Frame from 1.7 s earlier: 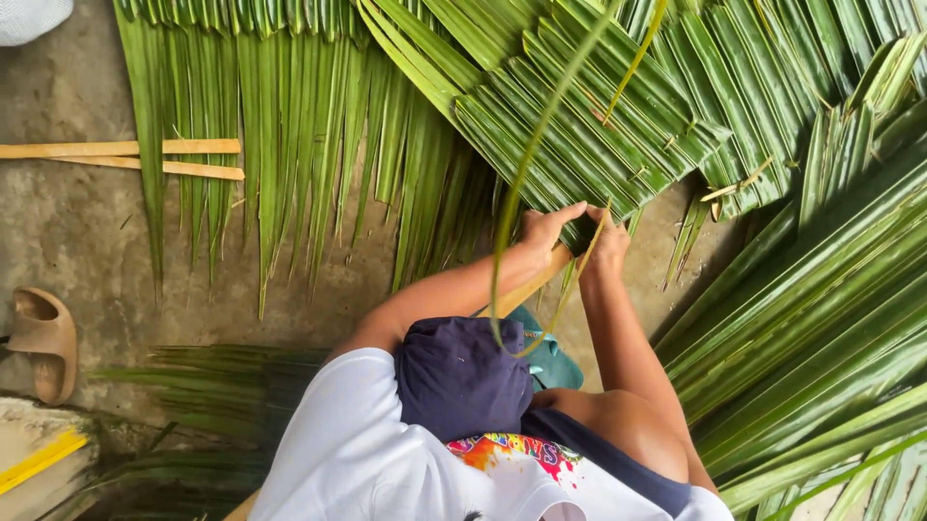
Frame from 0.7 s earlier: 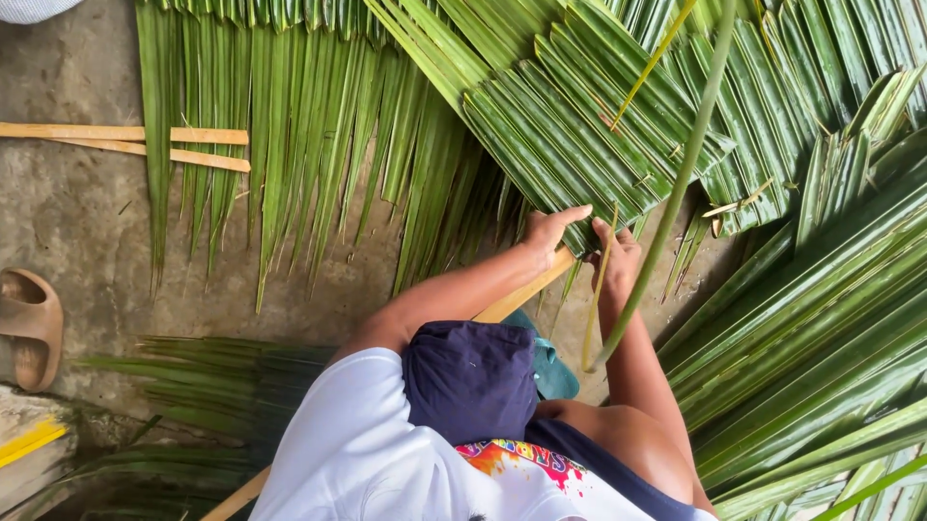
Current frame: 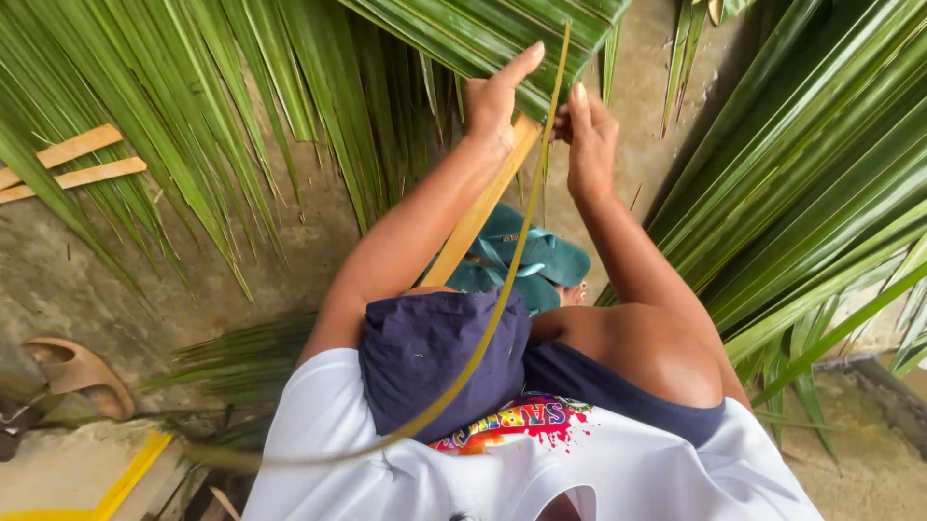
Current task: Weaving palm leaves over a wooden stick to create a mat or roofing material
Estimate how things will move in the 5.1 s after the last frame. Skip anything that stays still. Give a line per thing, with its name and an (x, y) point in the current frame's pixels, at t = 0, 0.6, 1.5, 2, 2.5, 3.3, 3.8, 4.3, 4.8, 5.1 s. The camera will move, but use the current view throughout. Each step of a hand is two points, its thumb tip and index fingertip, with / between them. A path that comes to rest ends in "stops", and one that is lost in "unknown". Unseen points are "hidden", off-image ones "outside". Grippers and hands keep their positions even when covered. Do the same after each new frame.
woven palm leaf panel: (507, 29) (497, 33) (496, 29) (503, 28) (497, 21) (495, 16) (485, 12) (516, 25) outside outside
long flat wooden stick: (478, 210) (484, 203) (489, 196) (489, 194) (487, 196) (486, 198) (486, 197) (494, 195) (484, 193) (480, 197)
thin yellow-green stitching strip: (471, 369) (496, 358) (490, 366) (459, 372) (457, 370) (493, 371) (552, 379) (544, 384) (510, 384) (491, 388)
left hand: (538, 56)/(537, 59) (539, 48)/(535, 56) (541, 59)/(540, 64) (547, 72)/(535, 83) (533, 65)/(519, 62) (529, 62)/(505, 79) (524, 72)/(515, 76) (530, 79)/(527, 80) (514, 74)/(506, 66) (511, 74)/(505, 67)
right hand: (570, 93)/(556, 112) (560, 118)/(560, 106) (564, 110)/(567, 97) (561, 111)/(559, 99) (554, 102)/(545, 83) (554, 104)/(537, 78) (556, 102)/(534, 57) (558, 86)/(535, 59) (561, 96)/(561, 73) (545, 109)/(538, 108)

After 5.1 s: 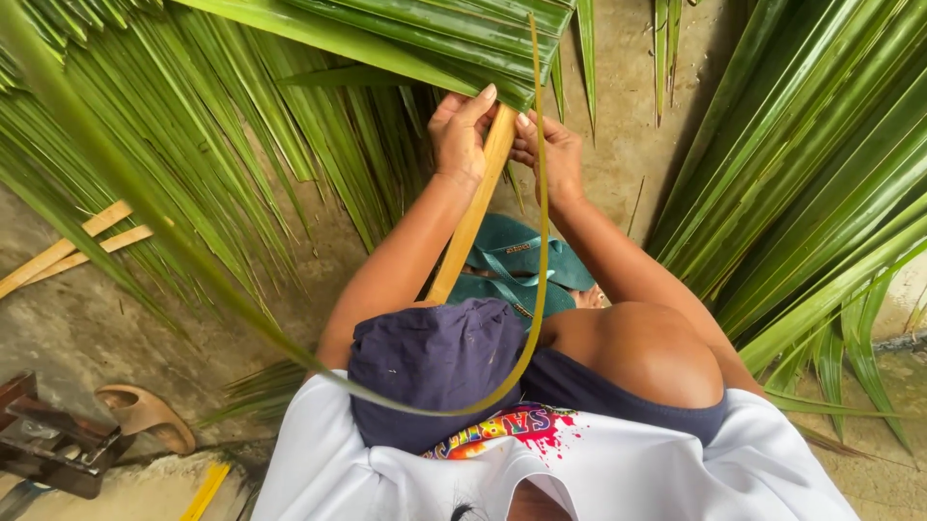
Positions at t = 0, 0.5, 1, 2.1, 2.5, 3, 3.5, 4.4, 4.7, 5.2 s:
woven palm leaf panel: (449, 33) (453, 32) (448, 32) outside outside outside outside outside (468, 1) (472, 9)
long flat wooden stick: (472, 211) (477, 210) (478, 205) (493, 198) (490, 198) (491, 197) (493, 179) (493, 190) (485, 199) (482, 207)
thin yellow-green stitching strip: (500, 394) (486, 387) (487, 379) (691, 263) (684, 250) (693, 226) (702, 212) (668, 218) (608, 178) (666, 278)
left hand: (486, 94)/(480, 89) (492, 94)/(490, 92) (488, 93)/(484, 89) (492, 81)/(490, 84) (500, 85)/(493, 83) (477, 83)/(500, 83) (488, 79)/(482, 94) (490, 65)/(485, 88) (491, 63)/(490, 93) (493, 81)/(484, 88)
right hand: (520, 122)/(516, 122) (530, 113)/(519, 127) (549, 74)/(541, 84) (543, 62)/(552, 64) (545, 60)/(555, 65) (525, 53)/(529, 48) (510, 59)/(518, 54) (522, 32)/(525, 37) (522, 53)/(533, 53) (521, 52)/(536, 49)

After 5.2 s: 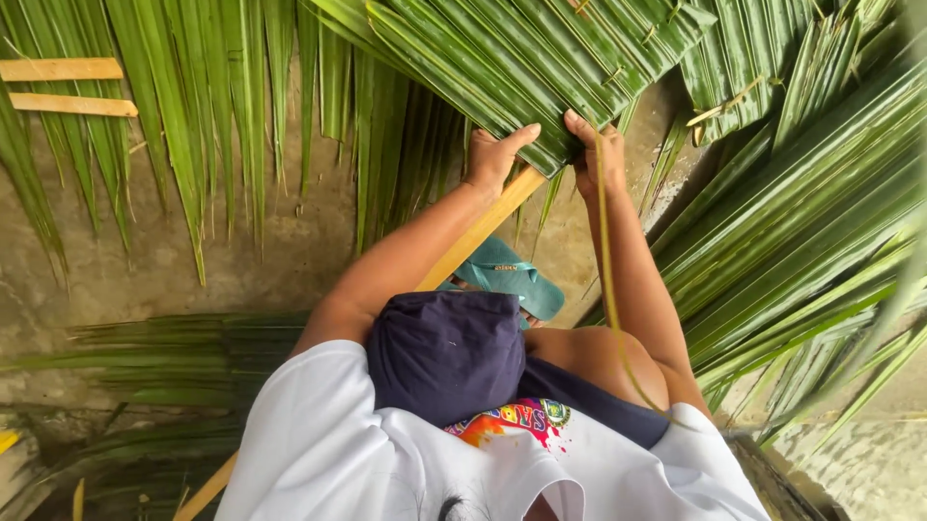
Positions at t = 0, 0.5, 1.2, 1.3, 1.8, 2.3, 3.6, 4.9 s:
woven palm leaf panel: (550, 61) (559, 63) (544, 55) (544, 56) (544, 59) (556, 59) (547, 16) (559, 62)
thin yellow-green stitching strip: (618, 340) (651, 358) (660, 305) (683, 296) (682, 298) (682, 309) hidden (593, 331)
left hand: (550, 128)/(531, 129) (553, 135)/(541, 126) (538, 125)/(524, 128) (539, 124)/(525, 128) (550, 122)/(528, 134) (567, 108)/(535, 129) (573, 109)/(534, 123) (574, 123)/(543, 134)
right hand: (570, 115)/(577, 118) (583, 122)/(586, 124) (588, 123)/(604, 124) (586, 123)/(594, 126) (567, 121)/(574, 122) (570, 114)/(575, 117) (566, 103)/(565, 107) (623, 138)/(621, 138)

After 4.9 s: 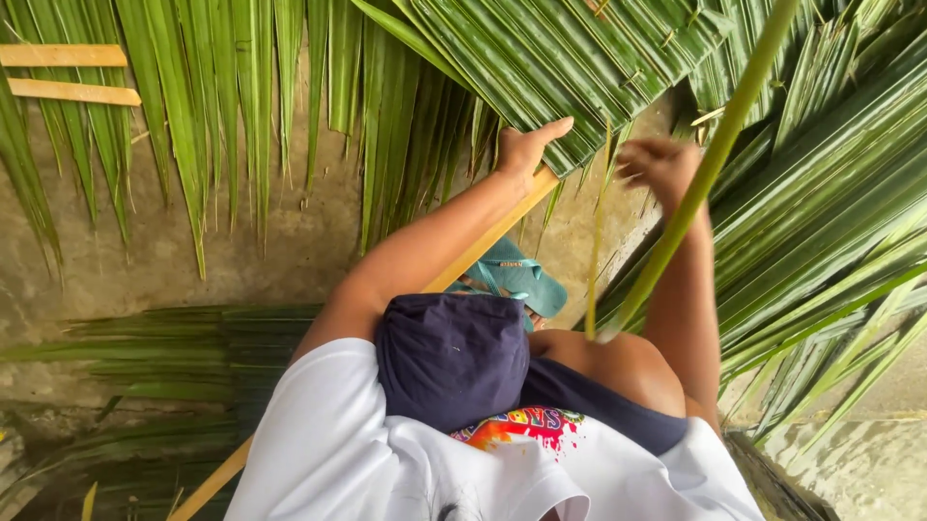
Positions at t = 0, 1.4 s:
thin yellow-green stitching strip: (598, 333) (678, 321)
right hand: (635, 140)/(631, 140) (597, 161)/(600, 154)

